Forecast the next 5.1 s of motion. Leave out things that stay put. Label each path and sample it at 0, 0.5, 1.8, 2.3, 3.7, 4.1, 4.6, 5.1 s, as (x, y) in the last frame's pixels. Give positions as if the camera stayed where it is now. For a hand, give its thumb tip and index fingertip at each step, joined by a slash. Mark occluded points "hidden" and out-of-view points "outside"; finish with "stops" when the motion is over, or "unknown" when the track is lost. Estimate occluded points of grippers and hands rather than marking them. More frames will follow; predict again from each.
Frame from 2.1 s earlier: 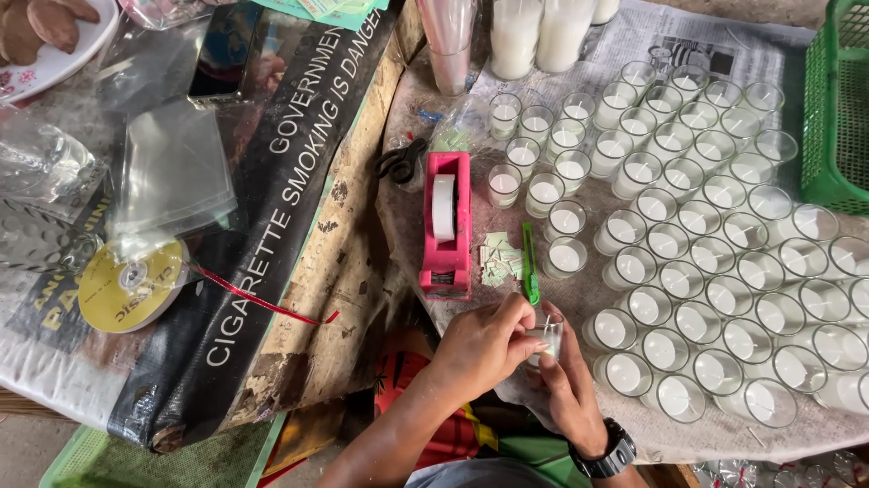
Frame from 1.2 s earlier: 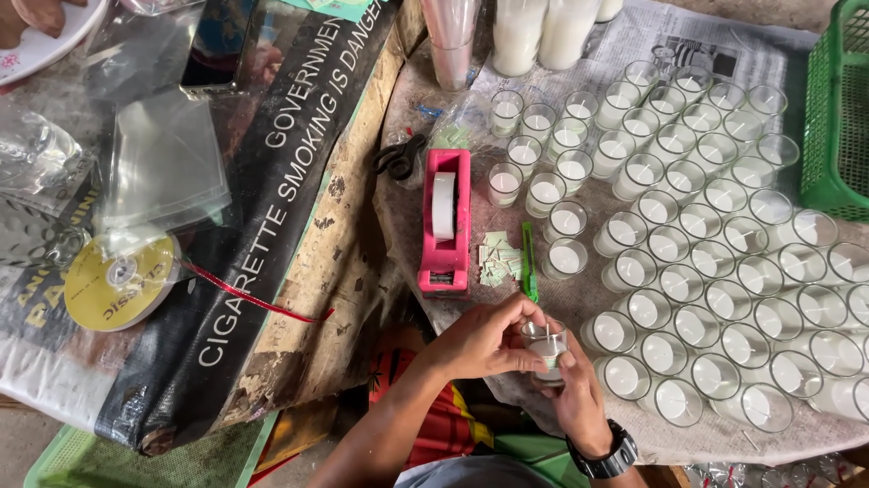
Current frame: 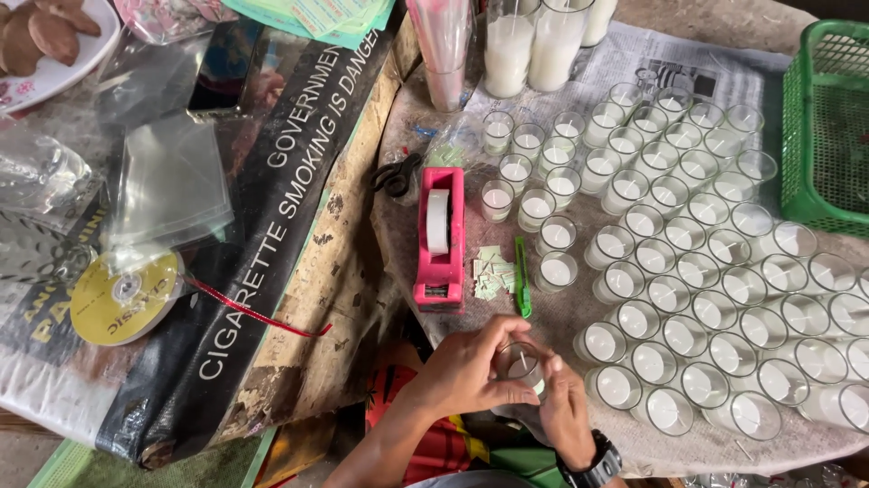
small glass votive candle: (519, 367) (549, 312) (564, 306) stops
small glass votive candle: (600, 343) (600, 343) (523, 380) (527, 378) (540, 363) (535, 353) (533, 364) (537, 351)
left hand: (534, 399)/(524, 330) (556, 335)/(557, 287) (516, 402)/(515, 392) (519, 282)/(519, 275) (532, 350)/(547, 347) (529, 354)/(514, 355) (505, 341)/(498, 340) (521, 362)/(514, 366)
right hand: (554, 362)/(513, 338) (514, 388)/(499, 388) (507, 407)/(516, 341) (512, 401)/(520, 347) (541, 368)/(545, 317) (528, 370)/(549, 314) (544, 368)/(542, 319) (533, 367)/(543, 311)

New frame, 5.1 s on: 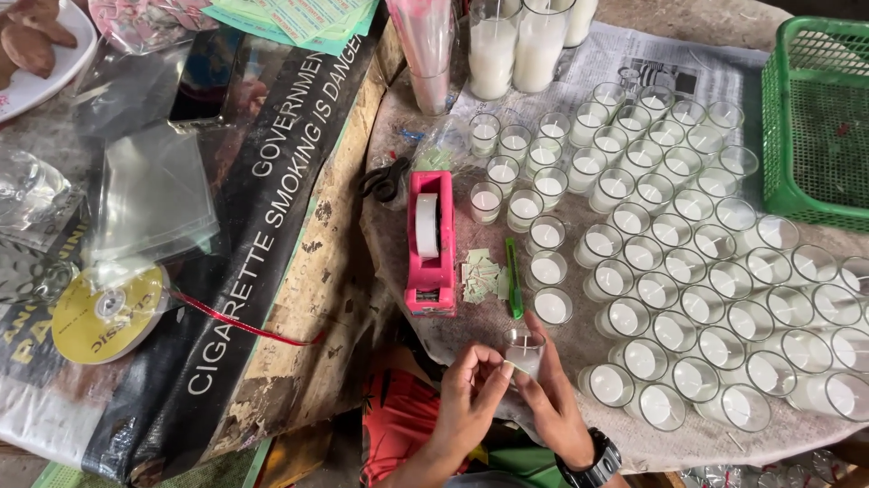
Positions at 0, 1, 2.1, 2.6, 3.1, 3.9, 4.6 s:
left hand: (508, 366)/(502, 370) (513, 369)/(495, 370) (521, 364)/(501, 367) (525, 368)/(503, 370) (490, 342)/(477, 349) (410, 278)/(423, 288) (408, 319)/(413, 326)
right hand: (520, 371)/(529, 314) (554, 371)/(524, 315) (541, 373)/(530, 315) (530, 372)/(532, 319) (534, 373)/(533, 319) (522, 376)/(525, 317) (522, 370)/(524, 315)

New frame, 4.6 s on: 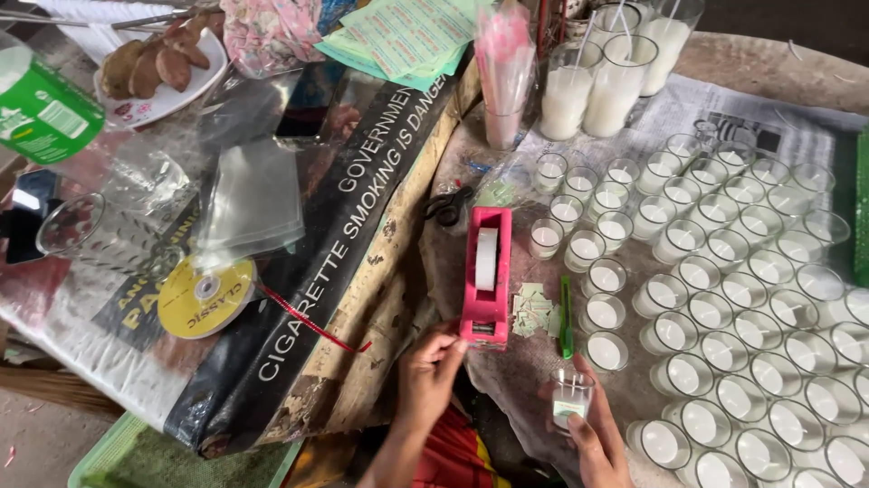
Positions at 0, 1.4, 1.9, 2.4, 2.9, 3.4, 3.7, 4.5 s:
small glass votive candle: (572, 401) (572, 403) (580, 404) (582, 411) (580, 409) (582, 421) (563, 423) (618, 402)
left hand: (463, 344)/(466, 352) (576, 412)/(558, 373) (587, 407)/(563, 375) (570, 420)/(566, 388) (573, 415)/(560, 398) (573, 430)/(557, 410) (567, 450)/(567, 383) (634, 428)/(612, 369)
right hand: (575, 414)/(579, 358) (574, 417)/(581, 363) (592, 414)/(584, 362) (601, 414)/(574, 362) (589, 417)/(580, 363) (605, 398)/(568, 367) (598, 415)/(562, 374) outside/(569, 475)

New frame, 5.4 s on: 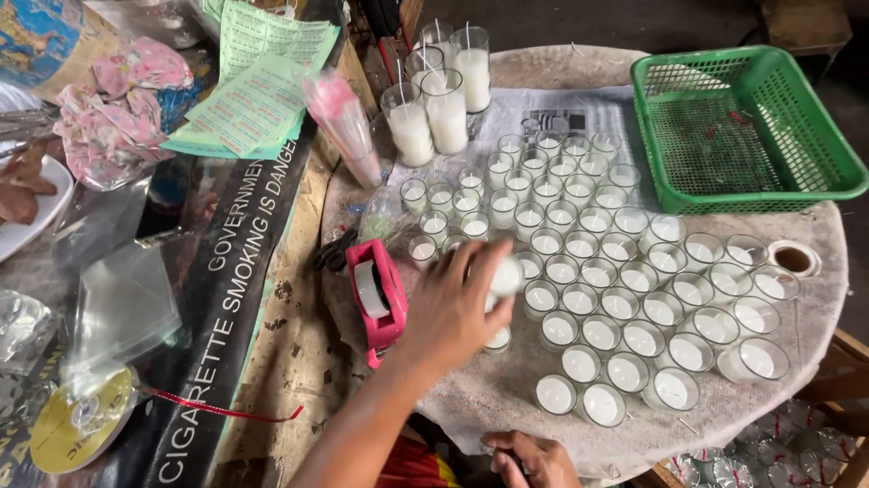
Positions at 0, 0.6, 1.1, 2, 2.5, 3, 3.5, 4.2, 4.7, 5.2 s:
small glass votive candle: (504, 277) (502, 242) stops
small glass votive candle: (528, 267) (528, 267) (520, 260) (500, 409) (494, 412) (490, 397) (479, 391) stops
left hand: (510, 296)/(507, 244) (506, 249)/(499, 227) (509, 263)/(519, 256) (444, 314)/(439, 318) (451, 300)/(442, 314) (439, 332)/(448, 328) (458, 384)/(461, 390) (465, 392)/(456, 378) (468, 400)/(444, 378) (462, 400)/(447, 408)
right hand: (500, 454)/(484, 440) (500, 449)/(491, 448) (503, 450)/(485, 442) (481, 430)/(486, 377) (478, 434)/(482, 378) (486, 413)/(479, 366) (470, 401)/(472, 349) (469, 400)/(474, 351) (475, 394)/(468, 353) (485, 381)/(470, 346)

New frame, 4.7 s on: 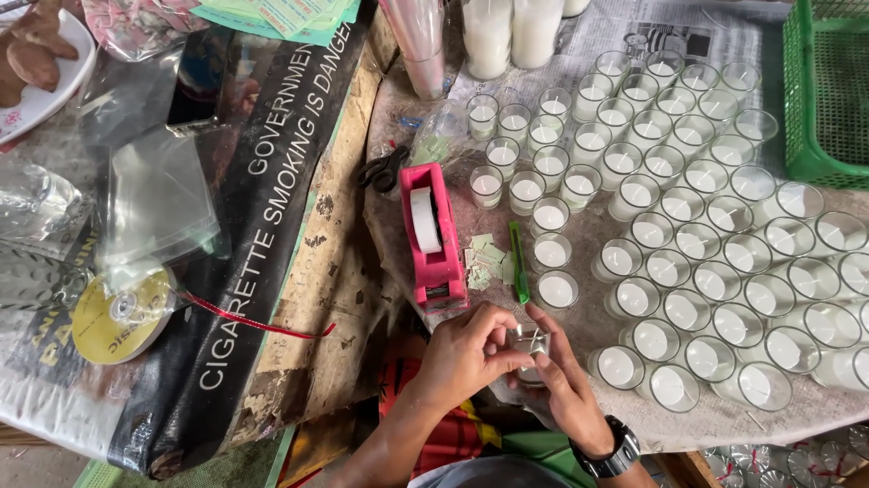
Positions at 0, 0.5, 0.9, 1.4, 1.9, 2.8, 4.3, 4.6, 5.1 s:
left hand: (534, 364)/(506, 334) (523, 361)/(504, 365) (527, 356)/(504, 360) (529, 354)/(500, 358) (529, 356)/(501, 357) (425, 272)/(422, 277) (521, 365)/(514, 347) (525, 358)/(510, 348) (524, 360)/(510, 330)
right hand: (540, 357)/(530, 307) (554, 345)/(532, 300) (533, 366)/(540, 303) (531, 362)/(539, 304) (531, 363)/(540, 303) (532, 363)/(538, 301) (526, 368)/(531, 308) stops

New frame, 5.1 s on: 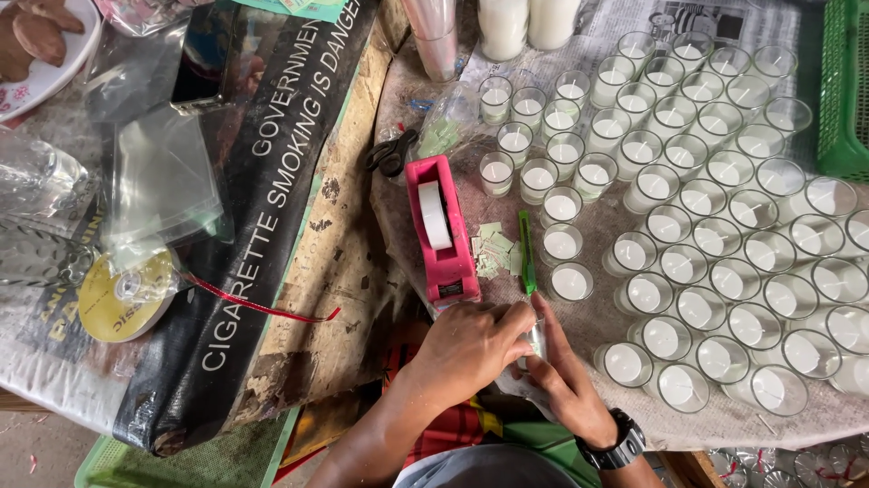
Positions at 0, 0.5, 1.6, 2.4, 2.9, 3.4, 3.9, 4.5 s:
small glass votive candle: (532, 340) (529, 343) (528, 349) (529, 315) (484, 140) (487, 147) (490, 155) (490, 155)
small glass votive candle: (630, 253) (630, 253) (630, 253) (630, 253) (630, 253) (630, 253) (640, 251) (553, 356)
left hand: (533, 352)/(520, 321) (534, 354)/(514, 322) (532, 368)/(507, 337) (525, 335)/(524, 280) (479, 156)/(480, 102) (520, 159)/(520, 127) (650, 259)/(627, 263) (558, 361)/(562, 354)
right hand: (531, 358)/(539, 298) (539, 362)/(540, 301) (543, 350)/(527, 306) (575, 359)/(542, 310) (576, 371)/(543, 320) (551, 373)/(525, 337) (540, 374)/(515, 346) (542, 376)/(544, 335)

